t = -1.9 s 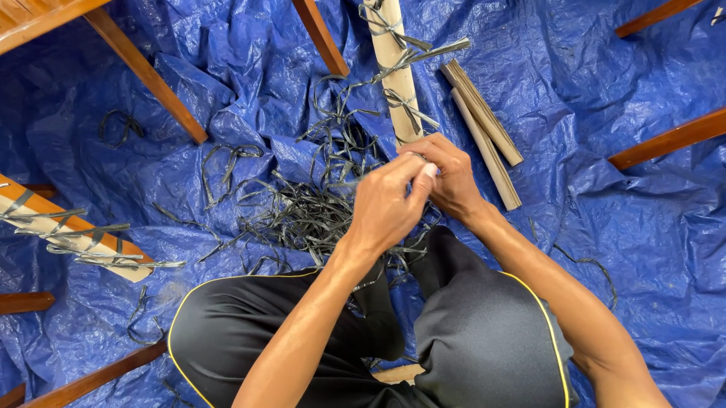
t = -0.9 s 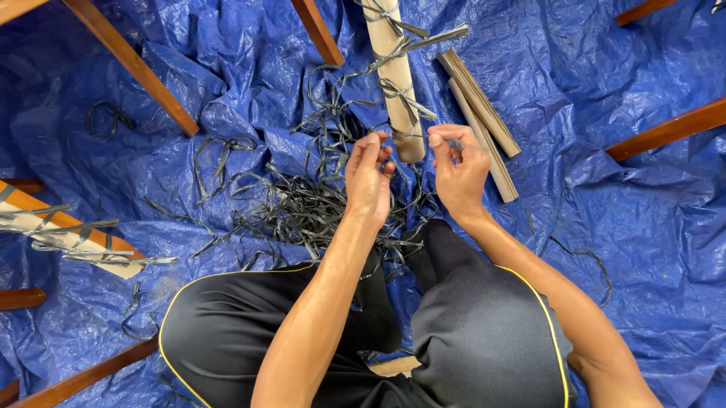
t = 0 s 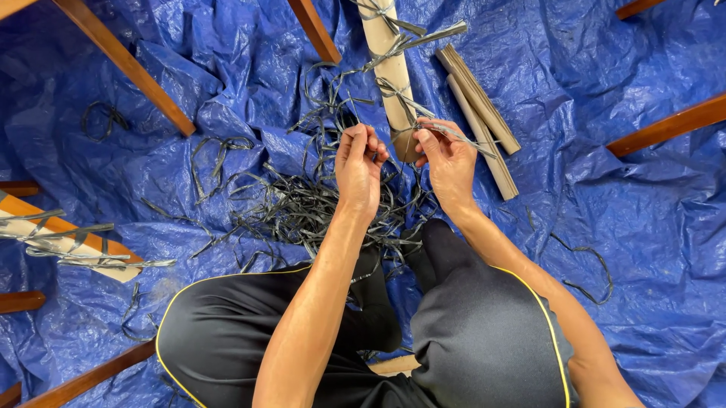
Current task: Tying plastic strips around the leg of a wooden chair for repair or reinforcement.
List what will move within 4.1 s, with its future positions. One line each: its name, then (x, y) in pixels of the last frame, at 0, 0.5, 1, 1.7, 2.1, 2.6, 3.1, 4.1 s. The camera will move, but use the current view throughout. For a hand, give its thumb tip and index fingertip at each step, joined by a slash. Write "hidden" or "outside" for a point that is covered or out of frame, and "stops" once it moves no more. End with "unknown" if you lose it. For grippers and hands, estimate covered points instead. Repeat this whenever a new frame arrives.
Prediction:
thin gray plastic strip: (407, 129) (414, 145) (405, 134) (394, 125) (385, 123) (378, 123) (401, 135) (393, 146)
left hand: (361, 128)/(367, 133) (401, 144)/(403, 133) (394, 138)/(396, 127) (347, 132)/(354, 124) (352, 142)/(352, 134) (345, 143)/(336, 132) (395, 160)/(392, 143) (341, 162)/(341, 157)
right hand: (421, 132)/(419, 123) (414, 149)/(414, 144) (417, 142)/(414, 135) (430, 135)/(432, 132) (414, 144)/(425, 147) (423, 147)/(415, 145) (365, 172)/(369, 167) (411, 148)/(414, 145)

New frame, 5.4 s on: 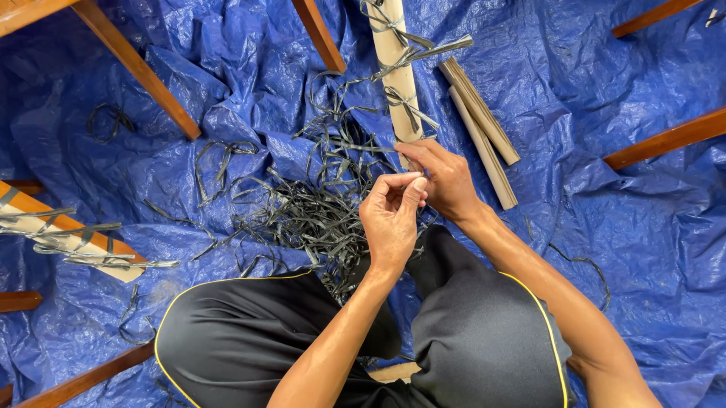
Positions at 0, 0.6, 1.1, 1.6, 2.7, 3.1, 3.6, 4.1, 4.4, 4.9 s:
thin gray plastic strip: (397, 151) (406, 153) (417, 158) (413, 141) (411, 134) (417, 141) (410, 139) (407, 145) (416, 142) (416, 151)
left hand: (420, 181)/(420, 177) (403, 158)/(399, 149) (415, 147)/(420, 155) (355, 133)/(367, 143) (381, 135)/(388, 141) (417, 147)/(414, 133) (411, 144)/(404, 136) (406, 155)/(400, 154) (412, 147)/(406, 151) (404, 149)/(409, 137)
right hand: (410, 166)/(402, 143) (418, 161)/(410, 153) (417, 156)/(424, 156) (442, 143)/(441, 147) (440, 130)/(437, 131) (434, 134)/(438, 136) (420, 142)/(419, 137) (419, 137)/(420, 135) (414, 145)/(410, 136) (417, 148)/(412, 144)

